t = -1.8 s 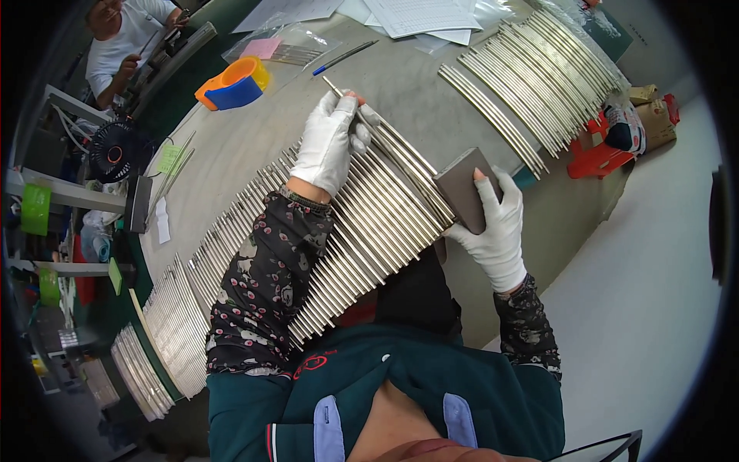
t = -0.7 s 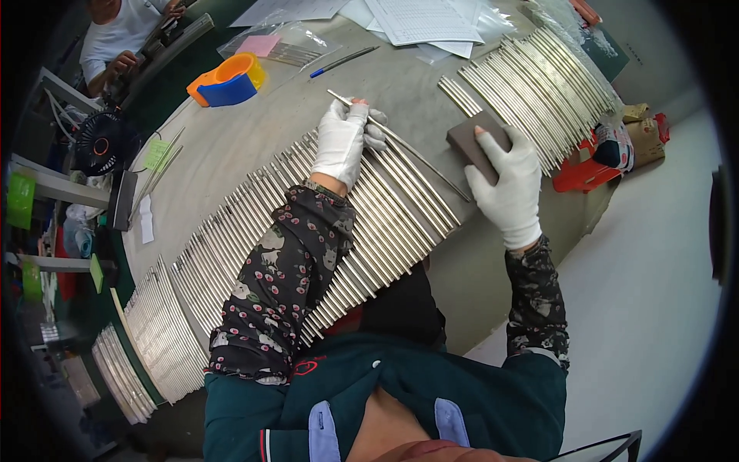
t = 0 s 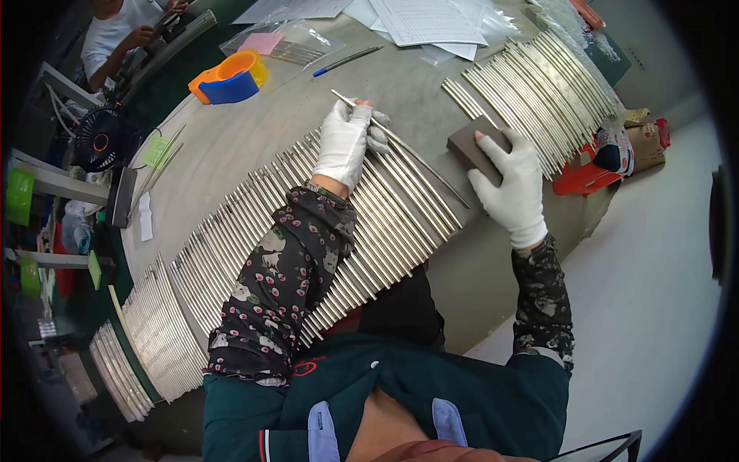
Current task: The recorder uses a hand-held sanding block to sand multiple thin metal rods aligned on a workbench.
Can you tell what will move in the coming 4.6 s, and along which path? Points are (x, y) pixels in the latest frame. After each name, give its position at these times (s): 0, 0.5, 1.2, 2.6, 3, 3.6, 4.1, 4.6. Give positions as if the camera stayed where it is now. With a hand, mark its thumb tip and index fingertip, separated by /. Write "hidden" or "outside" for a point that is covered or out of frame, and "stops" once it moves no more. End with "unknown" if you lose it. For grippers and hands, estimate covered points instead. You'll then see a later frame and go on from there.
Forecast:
dark sanding block: (479, 148) (461, 135) (469, 132) (474, 151) (470, 186) (470, 202) (469, 216) (446, 207)
thin metal rod: (404, 144) (402, 145) (404, 146) (408, 144) (411, 157) (401, 166) stops
row of thin metal rods: (318, 233) (318, 233) (318, 233) (318, 233) (318, 233) (316, 245) stops
left hand: (366, 96)/(366, 101) (364, 101)/(364, 105) (368, 100)/(368, 104) (373, 98)/(374, 103) (371, 121)/(345, 90) (343, 157)/(348, 116) (340, 167)/(346, 126) unknown
right hand: (476, 172)/(482, 136) (458, 161)/(463, 122) (464, 155)/(470, 117) (466, 173)/(476, 138) (463, 211)/(472, 173) unknown

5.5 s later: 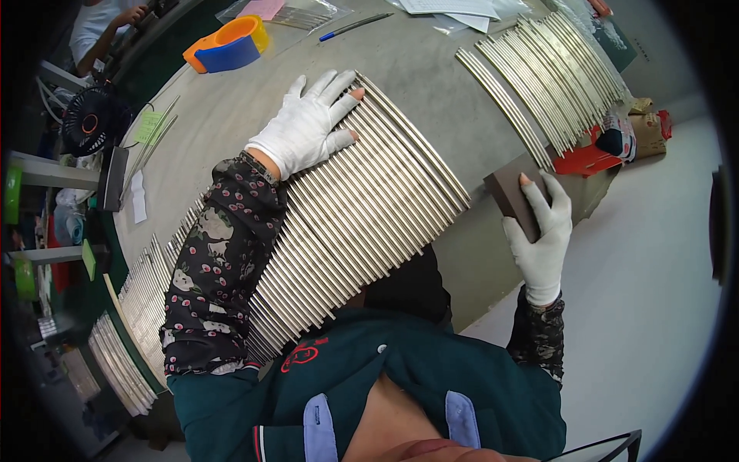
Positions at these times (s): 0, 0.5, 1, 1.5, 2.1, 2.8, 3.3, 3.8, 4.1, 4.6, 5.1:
dark sanding block: (518, 194) (505, 215) (506, 212) (514, 215) (496, 216) (441, 209) (434, 209) (434, 209) (433, 204) (402, 187) (406, 185)
thin metal rod: (419, 133) (429, 135) (437, 136) (424, 122) stops
thin metal rod: hidden hidden hidden hidden (380, 176) (368, 165) stops
row of thin metal rods: (323, 217) (327, 216) (330, 215) (321, 217) (312, 223) (308, 228) stops
right hand: (511, 222)/(528, 180) (497, 241)/(509, 204) (497, 240)/(510, 202) (504, 243)/(518, 202) (490, 245)/(501, 199) (428, 244)/(440, 196) (424, 240)/(433, 198) (422, 238)/(437, 196) (423, 235)/(438, 189) (398, 217)/(402, 172) (403, 215)/(408, 169)

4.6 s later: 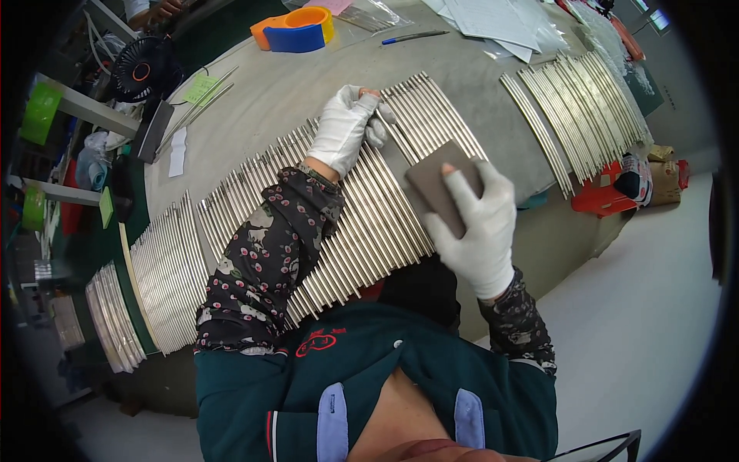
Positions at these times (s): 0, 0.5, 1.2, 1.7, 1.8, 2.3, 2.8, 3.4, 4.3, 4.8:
dark sanding block: (443, 185) (447, 183) (456, 146) (449, 161) (440, 165) (473, 170) (475, 170) (438, 202) (462, 203) (441, 219)
left hand: (374, 88)/(375, 98) (377, 88)/(369, 99) (380, 85)/(370, 95) (393, 91)/(370, 98) stops
right hand: (434, 213)/(446, 171) (439, 212)/(453, 168) (446, 170)/(462, 131) (442, 186)/(457, 146) (432, 192)/(445, 153) (460, 193)/(476, 159) (456, 194)/(472, 155) (436, 227)/(446, 188) (450, 231)/(465, 188) (450, 235)/(463, 194)

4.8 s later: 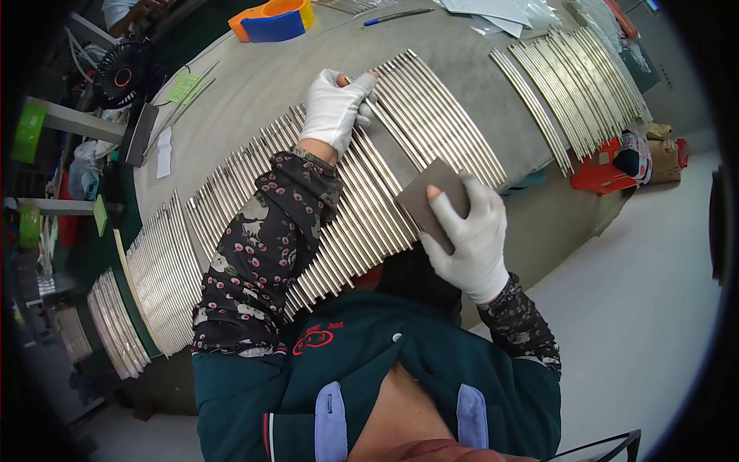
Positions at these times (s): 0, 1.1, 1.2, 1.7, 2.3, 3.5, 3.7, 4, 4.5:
dark sanding block: (433, 202) (480, 207) (479, 206) (455, 212) (483, 187) (535, 197) (534, 193) (532, 195) (538, 206)
row of thin metal rods: (344, 194) (344, 194) (344, 194) (344, 194) (344, 194) (352, 187) (359, 185) stops
left hand: (375, 70)/(351, 82) (364, 65)/(340, 74) (361, 64)/(338, 74) (377, 89)/(375, 94) (375, 91)/(375, 96) (419, 154)/(423, 99) (440, 140)/(437, 91) (445, 140)/(441, 85) (351, 220)/(368, 161)
right hand: (444, 218)/(455, 175) (453, 228)/(493, 192) (450, 227)/(492, 191) (436, 244)/(459, 196) (468, 211)/(490, 172) (518, 216)/(545, 183) (517, 213)/(543, 181) (516, 214)/(541, 180) (523, 226)/(550, 194)

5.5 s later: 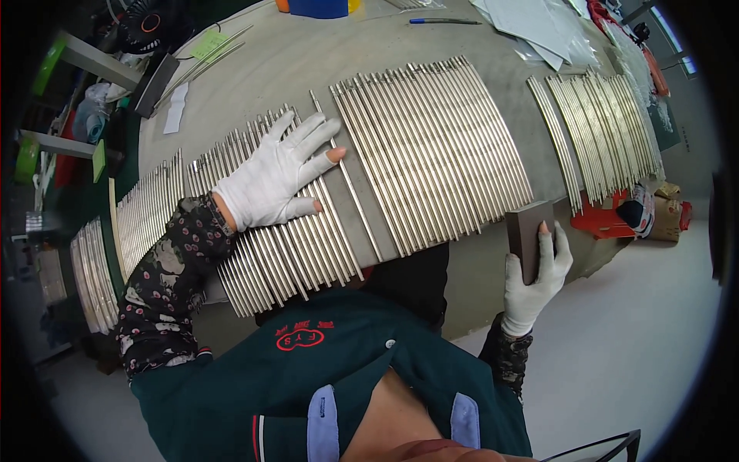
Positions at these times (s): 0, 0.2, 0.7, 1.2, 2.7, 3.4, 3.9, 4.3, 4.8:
dark sanding block: (530, 238) (526, 241) (467, 244) (460, 221) (394, 187) (524, 169) (554, 230) (548, 227) (556, 236)
thin metal rod: hidden hidden hidden (386, 167) (372, 146) (379, 161) hidden hidden hidden
row of thin metal rods: (367, 185) (367, 185) (368, 184) (359, 183) (359, 183) (359, 183) (380, 180) (383, 177) (386, 179)
left hand: (325, 213)/(349, 147) (361, 171)/(377, 98) (345, 110)/(358, 76) (344, 95)/(343, 79) (345, 71)/(342, 64) (343, 80)/(339, 74) (383, 142)/(419, 106) (422, 155)/(433, 101) (355, 172)/(386, 85)
right hand: (511, 258)/(544, 224) (505, 261)/(540, 227) (437, 275)/(476, 229) (428, 251)/(467, 204) (384, 223)/(388, 176) (505, 188)/(537, 155) (537, 246)/(568, 219) (528, 243)/(562, 216) (536, 250)/(569, 224)

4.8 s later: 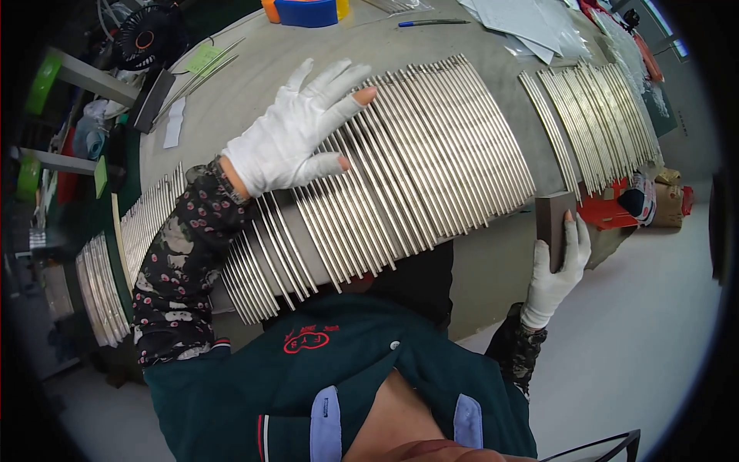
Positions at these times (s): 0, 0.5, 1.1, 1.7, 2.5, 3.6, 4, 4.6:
dark sanding block: (555, 229) (538, 210) (528, 202) (514, 205) (473, 206) (394, 232) (387, 228) (388, 227)
thin metal rod: hidden hidden hidden hidden (352, 187) (343, 187) (342, 186) (311, 176)
row of thin metal rods: (381, 182) (359, 186) (355, 189) (358, 188) (358, 184) stops
left hand: (350, 177)/(376, 89) (339, 195)/(347, 123) (308, 249)/(316, 174) (254, 263)/(251, 192) (326, 288)/(353, 229) (293, 115)/(295, 102) (298, 111)/(299, 104) (282, 84)/(288, 86)
right hand: (536, 244)/(567, 215) (521, 227)/(551, 195) (511, 222)/(543, 186) (500, 227)/(528, 187) (461, 237)/(484, 187) (391, 280)/(384, 214) (386, 268)/(380, 214) (383, 262)/(385, 216)

